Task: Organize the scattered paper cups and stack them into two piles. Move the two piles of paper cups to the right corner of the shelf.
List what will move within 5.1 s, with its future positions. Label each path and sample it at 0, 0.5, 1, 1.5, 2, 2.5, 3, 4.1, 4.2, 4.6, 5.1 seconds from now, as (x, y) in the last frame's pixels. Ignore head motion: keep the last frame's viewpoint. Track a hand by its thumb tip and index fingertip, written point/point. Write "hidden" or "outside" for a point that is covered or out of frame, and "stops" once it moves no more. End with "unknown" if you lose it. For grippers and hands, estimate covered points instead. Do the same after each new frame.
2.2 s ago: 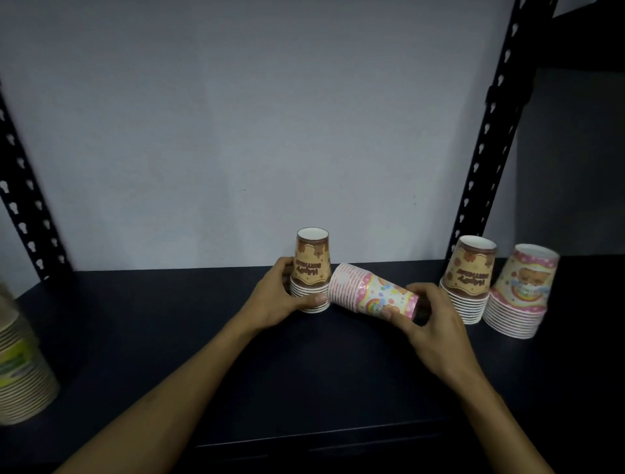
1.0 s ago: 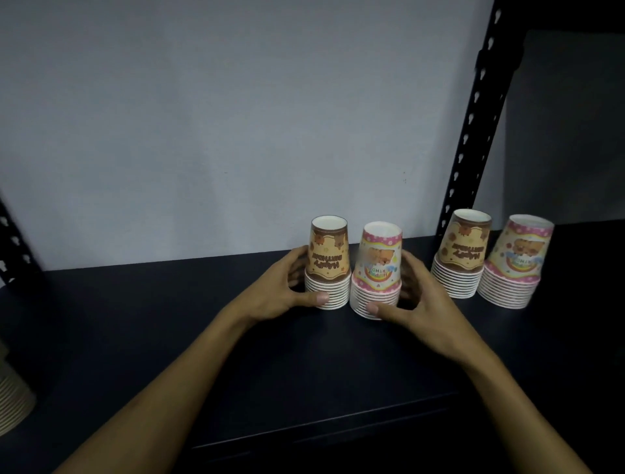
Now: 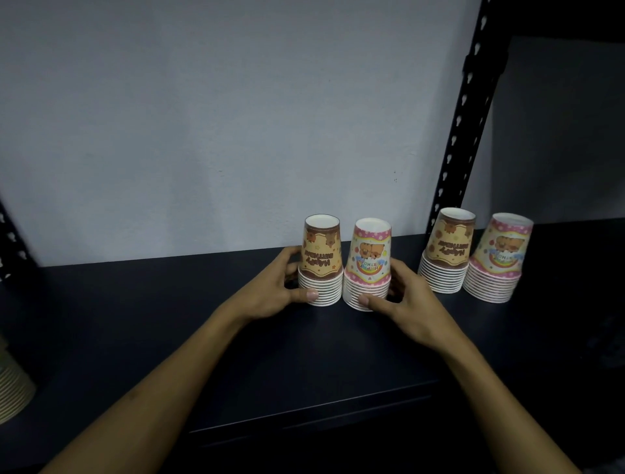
brown birthday paper cup stack: (321, 260) (362, 272) (442, 279) (447, 273) (448, 272) (442, 284) stops
pink bear paper cup stack: (368, 264) (420, 282) (517, 296) (520, 285) (519, 284) (519, 286) (519, 286) hidden hidden hidden hidden
beige paper cup stack with green label: hidden hidden hidden hidden hidden hidden hidden outside outside outside (77, 337)
beige paper cup stack with green label: (12, 385) (12, 385) (12, 385) (12, 385) (12, 385) (12, 385) (12, 385) (12, 385) (12, 385) outside (146, 318)
left hand: (317, 297)/(307, 251) (360, 307)/(353, 267) (447, 315)/(432, 267) (453, 308)/(436, 260) (452, 308)/(434, 259) (454, 322)/(412, 265) (411, 361)/(386, 319) outside outside outside (91, 361)/(76, 323)
right hand: (363, 301)/(373, 257) (410, 323)/(427, 274) (492, 329)/(518, 283) (497, 315)/(526, 276) (498, 315)/(526, 274) (485, 322)/(551, 287) (455, 375)/(459, 344) (44, 392)/(72, 346) outside/(28, 328) outside (128, 354)/(145, 302)

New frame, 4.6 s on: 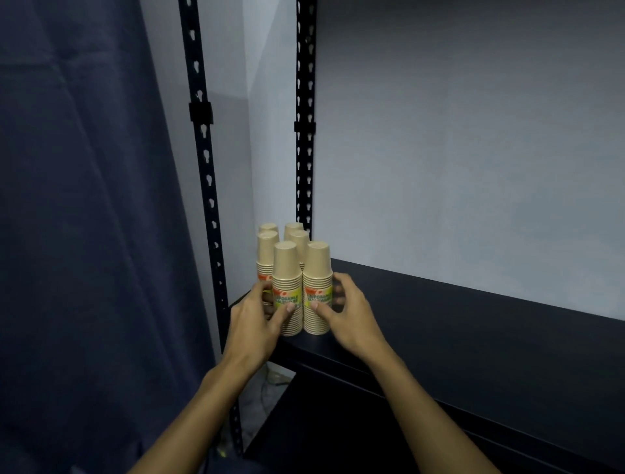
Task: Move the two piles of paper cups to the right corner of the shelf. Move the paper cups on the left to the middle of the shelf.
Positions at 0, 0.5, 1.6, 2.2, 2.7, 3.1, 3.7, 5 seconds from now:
beige paper cup stack with green label: (286, 288) (371, 297) (448, 263) (445, 253) (448, 250) stops
beige paper cup stack with green label: (317, 287) (404, 302) (476, 267) (468, 255) (470, 251) stops
left hand: (294, 304)/(279, 281) (375, 316)/(365, 291) (449, 298)/(438, 273) (447, 292)/(433, 268) (446, 292)/(433, 272) (446, 292)/(433, 273) (441, 300)/(418, 283) (304, 295)/(290, 295)
right hand: (313, 304)/(323, 275) (399, 321)/(408, 293) (461, 299)/(474, 282) (456, 291)/(471, 273) (455, 295)/(470, 275) (454, 294)/(469, 276) (461, 305)/(483, 300) (344, 309)/(347, 298)

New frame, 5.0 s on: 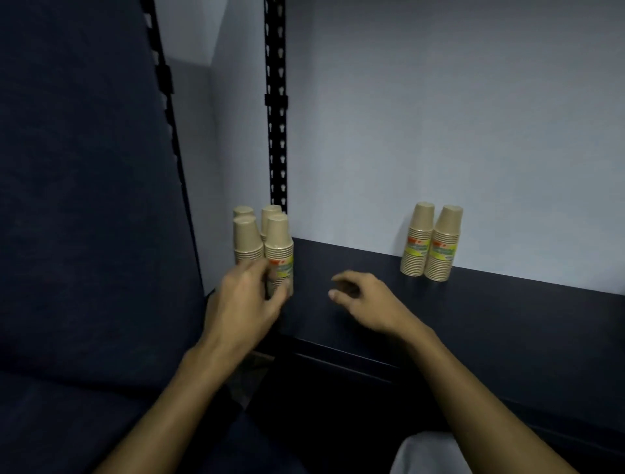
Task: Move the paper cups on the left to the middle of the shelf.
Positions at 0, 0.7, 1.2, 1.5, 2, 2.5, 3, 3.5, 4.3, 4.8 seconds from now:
beige paper cup stack with green label: (248, 249) (265, 266) (358, 274) (404, 280) (416, 281) (419, 281) (419, 281) (416, 261) (419, 251) (419, 249)
beige paper cup stack with green label: (279, 254) (296, 262) (391, 276) (439, 285) (453, 287) (456, 288) (455, 287) (447, 265) (447, 256) (447, 253)
left hand: (288, 283)/(274, 284) (274, 272)/(258, 248) (363, 283)/(353, 258) (404, 292)/(397, 263) (418, 311)/(407, 280) (424, 313)/(408, 282) (428, 314)/(409, 287) (426, 293)/(406, 267) (424, 281)/(407, 262) (425, 277)/(409, 257)
right hand: (329, 294)/(330, 281) (289, 267)/(301, 241) (387, 280)/(397, 252) (437, 291)/(447, 263) (441, 319)/(452, 293) (443, 320)/(453, 296) (441, 320)/(455, 296) (435, 293)/(444, 266) (436, 283)/(448, 261) (434, 280)/(450, 260)

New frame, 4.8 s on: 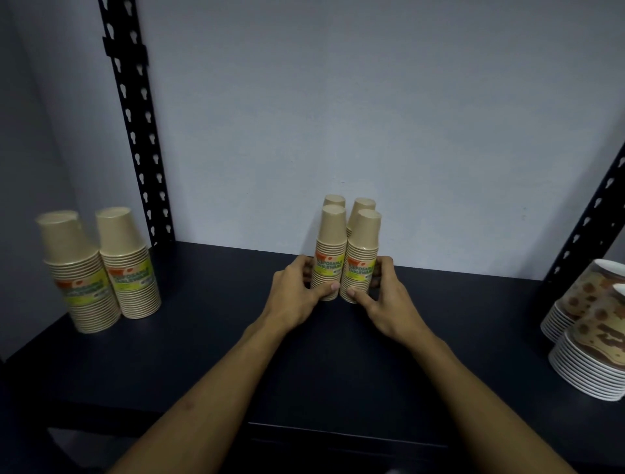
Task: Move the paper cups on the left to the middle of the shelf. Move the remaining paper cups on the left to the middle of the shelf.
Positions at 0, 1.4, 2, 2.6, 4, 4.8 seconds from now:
beige paper cup stack with green label: (329, 252) (334, 216) stops
beige paper cup stack with green label: (360, 256) (369, 221) stops
beige paper cup stack with green label: (79, 272) (79, 272) (79, 272) (79, 272) (318, 301) (324, 298)
beige paper cup stack with green label: (128, 263) (128, 263) (128, 263) (128, 263) (357, 305) (366, 301)
left hand: (338, 285)/(320, 261) (324, 318)/(295, 287) (251, 394)/(248, 350) (65, 219)/(8, 175) (320, 296)/(307, 257) (336, 335)/(317, 297)
right hand: (348, 288)/(364, 262) (360, 314)/(375, 304) (306, 359)/(307, 339) (115, 248)/(142, 221) (363, 301)/(366, 272) (350, 347)/(363, 307)

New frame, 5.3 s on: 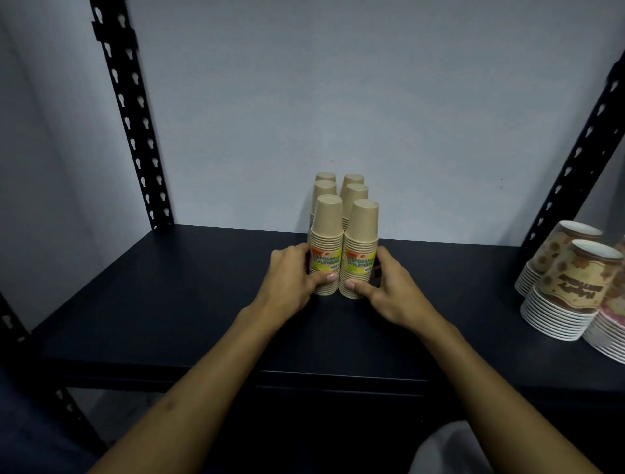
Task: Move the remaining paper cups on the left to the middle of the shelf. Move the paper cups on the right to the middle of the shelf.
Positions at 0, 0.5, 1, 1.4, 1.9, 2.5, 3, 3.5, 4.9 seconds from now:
pink bear paper cup stack: (608, 325) (608, 325) (608, 325) (608, 325) (608, 325) (608, 325) (608, 325) (608, 325) outside
beige paper cup stack with green label: (326, 245) (325, 241) (324, 240) (324, 241) (324, 241) (322, 244) (315, 260) (317, 266) (317, 266)
beige paper cup stack with green label: (359, 249) (357, 245) (355, 242) (356, 242) (356, 242) (354, 246) (351, 263) stops
left hand: (337, 274)/(322, 249) (333, 268)/(317, 246) (333, 268)/(315, 249) (286, 216)/(289, 235) (291, 195)/(303, 210) (315, 210)/(341, 220) (307, 219)/(338, 231) (286, 260)/(271, 254) (624, 270)/(589, 232)
right hand: (347, 281)/(358, 252) (346, 275)/(356, 251) (341, 274)/(355, 251) (409, 222)/(386, 236) (383, 203)/(353, 216) (367, 211)/(336, 218) (367, 223)/(330, 232) (382, 271)/(372, 265) outside

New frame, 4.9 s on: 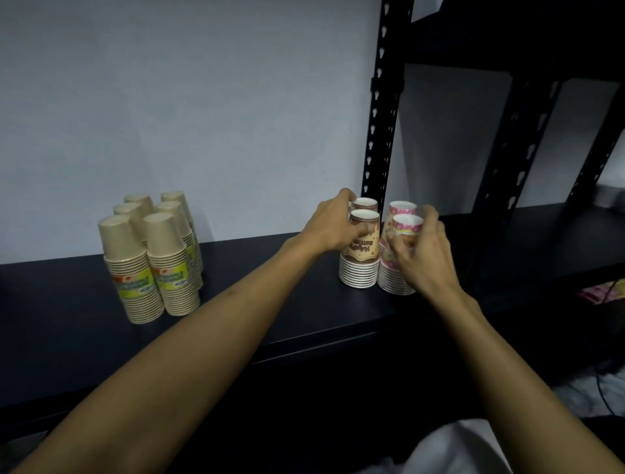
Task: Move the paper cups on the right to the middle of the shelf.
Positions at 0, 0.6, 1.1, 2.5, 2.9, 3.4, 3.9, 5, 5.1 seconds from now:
brown birthday paper cup stack: (360, 249) (263, 258) (216, 247) (213, 246) (214, 241) stops
pink bear paper cup stack: (400, 254) (304, 256) (261, 242) (253, 241) (253, 247) stops
brown birthday paper cup stack: (364, 204) (364, 204) (364, 204) (364, 204) (364, 204) (364, 204) (353, 234) (277, 270) (277, 269)
pink bear paper cup stack: (401, 209) (401, 209) (401, 209) (401, 209) (401, 209) (401, 209) (389, 237) (316, 272) (316, 272)
left hand: (374, 228)/(356, 204) (268, 234)/(275, 216) (219, 226)/(226, 208) (222, 226)/(224, 207) (222, 226)/(232, 180) (370, 242)/(339, 201) (367, 255)/(345, 232) (296, 247)/(283, 203) (289, 247)/(292, 209)
right hand: (392, 235)/(420, 211) (294, 241)/(308, 214) (251, 229)/(264, 199) (251, 220)/(260, 210) (260, 212)/(273, 204) (390, 258)/(417, 242) (375, 253)/(407, 226) (317, 251)/(332, 202) (316, 248)/(322, 207)

